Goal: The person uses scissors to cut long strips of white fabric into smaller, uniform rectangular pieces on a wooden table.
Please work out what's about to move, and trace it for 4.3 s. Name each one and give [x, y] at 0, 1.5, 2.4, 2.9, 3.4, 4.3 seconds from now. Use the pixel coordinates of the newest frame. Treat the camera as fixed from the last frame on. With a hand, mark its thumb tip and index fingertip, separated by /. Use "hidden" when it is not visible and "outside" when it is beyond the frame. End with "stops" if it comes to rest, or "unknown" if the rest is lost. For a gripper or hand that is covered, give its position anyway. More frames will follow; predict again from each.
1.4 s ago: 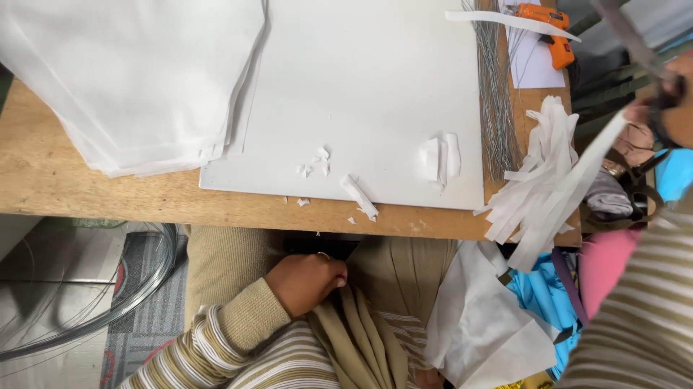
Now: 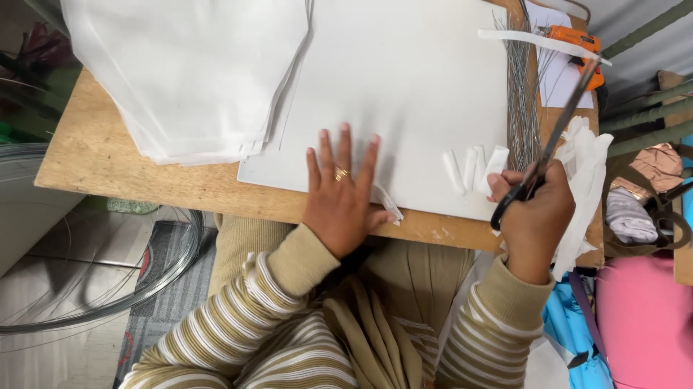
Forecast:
black-handled scissors: [541, 164] [498, 198] [630, 313] [460, 244] [498, 158] [482, 211]
folded white fabric strip: [388, 203] [385, 186] [492, 304] [384, 220] [358, 196] [377, 210]
folded white fabric strip: hidden [461, 161] [461, 161] [461, 161] [461, 161] [407, 223]
left hand: [389, 220]/[381, 143] [361, 168]/[362, 150] [355, 273]/[357, 273] [393, 204]/[425, 208] [364, 206]/[390, 213] [410, 210]/[399, 208]
right hand: [493, 178]/[521, 175] [423, 192]/[465, 201] [574, 275]/[609, 288] [389, 253]/[434, 249] [464, 171]/[493, 174] [422, 209]/[464, 215]

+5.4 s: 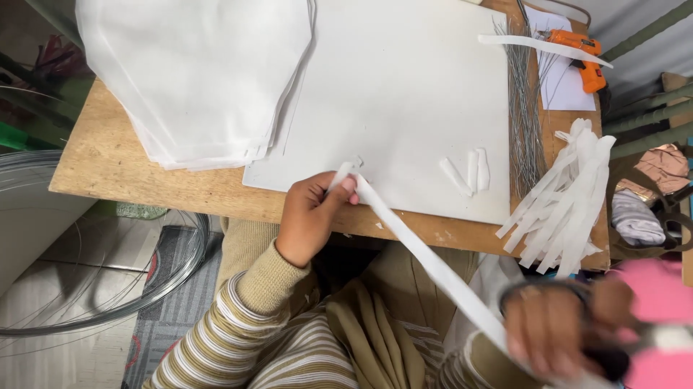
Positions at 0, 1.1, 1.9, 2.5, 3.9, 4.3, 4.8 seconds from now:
black-handled scissors: [633, 337] [506, 226] [487, 208] [499, 163] [478, 236] [515, 247] [456, 244]
folded white fabric strip: [341, 176] [420, 205] [410, 222] [381, 197] [367, 199] [339, 209] [331, 221]
folded white fabric strip: [433, 265] [423, 206] [412, 221] [383, 196] hidden hidden hidden
folded white fabric strip: [454, 176] [454, 176] [454, 176] [454, 176] [391, 236] [416, 240] [389, 255]
left hand: [349, 177]/[365, 180] [421, 217]/[453, 197] [412, 225]/[415, 255] [378, 205]/[387, 230] [370, 182]/[383, 174] [340, 192]/[350, 188] [344, 211]/[365, 197]
right hand: [628, 336]/[598, 348] [434, 218]/[469, 229] [424, 203]/[469, 207] [474, 181]/[497, 180] [415, 257]/[447, 248] [461, 271]/[486, 260] [412, 278]/[437, 268]

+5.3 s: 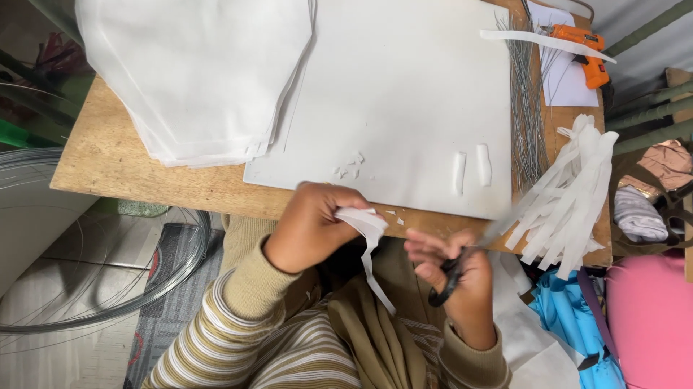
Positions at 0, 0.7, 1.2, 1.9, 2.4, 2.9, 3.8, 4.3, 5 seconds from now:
black-handled scissors: [476, 245] [504, 237] [518, 245] [530, 244] [520, 252] [510, 252] [485, 193] [481, 202] [484, 200]
folded white fabric strip: [360, 220] [398, 234] [417, 236] [423, 232] [417, 221] [406, 232] [384, 196] [373, 206] [377, 205]
folded white fabric strip: [371, 265] [411, 234] [418, 236] [423, 232] hidden hidden hidden hidden hidden
folded white fabric strip: [458, 173] [458, 173] [458, 173] [458, 173] [458, 173] [458, 173] [435, 194] [413, 210] [418, 212]
left hand: [379, 225]/[382, 217] [399, 230]/[414, 222] [420, 227]/[418, 245] [413, 227]/[430, 241] [436, 235]/[432, 221] [416, 236]/[417, 262] [392, 198]/[405, 208] [409, 214]/[403, 211] [409, 200]/[413, 200]
right hand: [418, 267]/[448, 263] [433, 229]/[474, 233] [441, 223]/[487, 233] [451, 208]/[495, 224] [443, 206]/[488, 227] [424, 226]/[472, 233] [434, 193]/[469, 196] [410, 217]/[453, 211] [419, 210]/[456, 210]

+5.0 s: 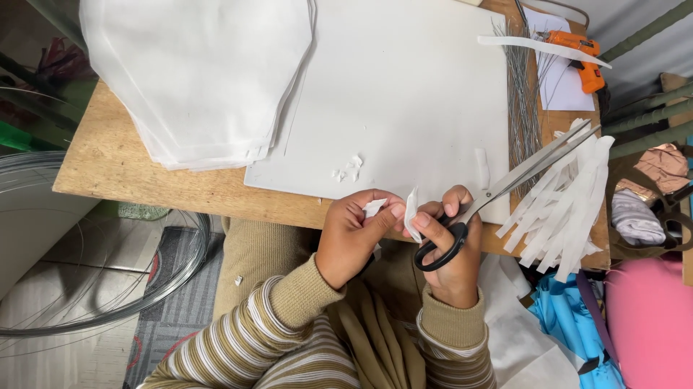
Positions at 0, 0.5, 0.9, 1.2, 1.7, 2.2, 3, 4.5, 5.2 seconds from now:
black-handled scissors: [480, 202] [480, 218] [478, 216] [471, 228] [521, 220] [468, 232] [479, 228] [494, 230] [480, 227]
folded white fabric strip: [374, 207] [355, 196] [354, 202] [361, 214] [310, 188] [365, 217] [366, 210] [402, 207] [403, 211]
folded white fabric strip: [413, 214] [399, 225] [398, 216] [402, 208] [399, 200] [396, 225] [400, 256] [411, 227] hidden
left hand: [405, 202]/[409, 202] [390, 204]/[386, 207] [389, 204]/[389, 212] [393, 202]/[393, 205] [345, 182]/[347, 189] [391, 219]/[391, 221] [403, 215]/[385, 218] [403, 215]/[440, 203] [405, 211]/[441, 207]
right hand: [416, 212]/[452, 212] [413, 222]/[453, 224] [415, 210]/[456, 217] [400, 220]/[452, 224] [470, 206]/[504, 218] [396, 233]/[443, 232] [401, 228]/[446, 232] [416, 228]/[458, 233] [415, 220]/[457, 231]

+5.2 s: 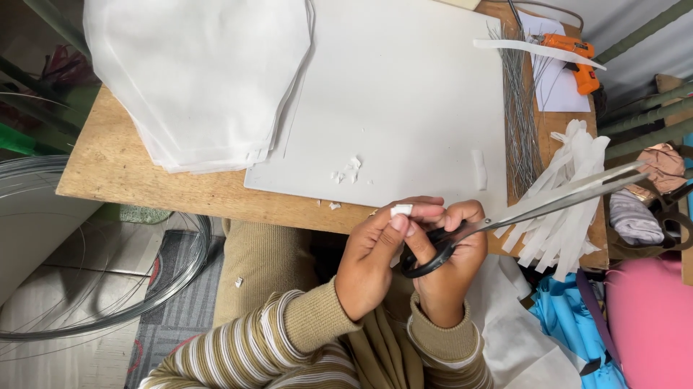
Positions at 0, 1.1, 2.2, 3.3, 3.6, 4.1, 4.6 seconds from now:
black-handled scissors: [476, 227] [488, 153] [479, 221] [470, 228] [495, 216] [487, 214] [479, 227]
folded white fabric strip: [401, 212] [398, 226] [344, 199] [370, 224] [383, 250] [372, 258] [387, 280]
folded white fabric strip: [479, 170] [460, 166] [386, 198] [404, 233] [419, 243] [390, 239] [420, 264]
left hand: [402, 212]/[437, 208] [399, 226]/[406, 252] [381, 205]/[379, 205] [393, 238]/[394, 237] [395, 264]/[390, 260] [383, 273]/[380, 271] [392, 291]/[384, 297]
right hand: [412, 221]/[453, 231] [461, 176]/[483, 176] [428, 217]/[467, 224] [432, 246]/[454, 238] [439, 220]/[475, 219] [458, 217]/[474, 217] [436, 235]/[458, 236]

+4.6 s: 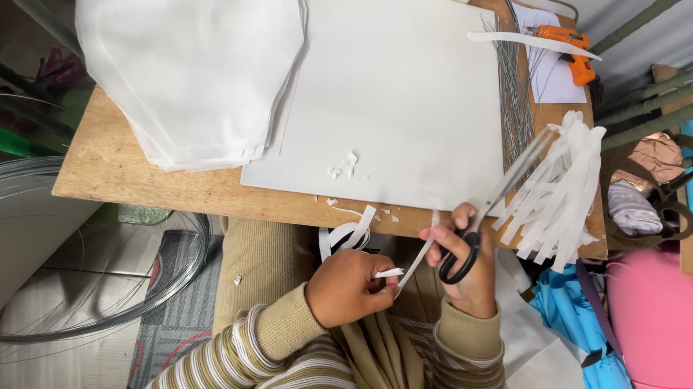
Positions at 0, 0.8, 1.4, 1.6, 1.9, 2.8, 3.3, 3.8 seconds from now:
black-handled scissors: [479, 218] [488, 259] [474, 239] [457, 238] [480, 234] [483, 210] [489, 209] [408, 250]
folded white fabric strip: [388, 273] [399, 224] [415, 237] [403, 231] [378, 218] [405, 226] [404, 220] [380, 199]
left hand: [393, 284]/[385, 290] [398, 233]/[431, 240] [411, 243]/[442, 225] [396, 229]/[429, 231] [376, 215]/[400, 233] [408, 232]/[407, 256] [410, 224]/[413, 226] [374, 203]/[388, 222]
right hand: [436, 227]/[458, 228] [416, 267]/[454, 269] [409, 247]/[445, 252] [398, 254]/[430, 254] [419, 237]/[451, 243] [420, 219]/[462, 220] [414, 214]/[464, 213] [385, 297]/[389, 265]

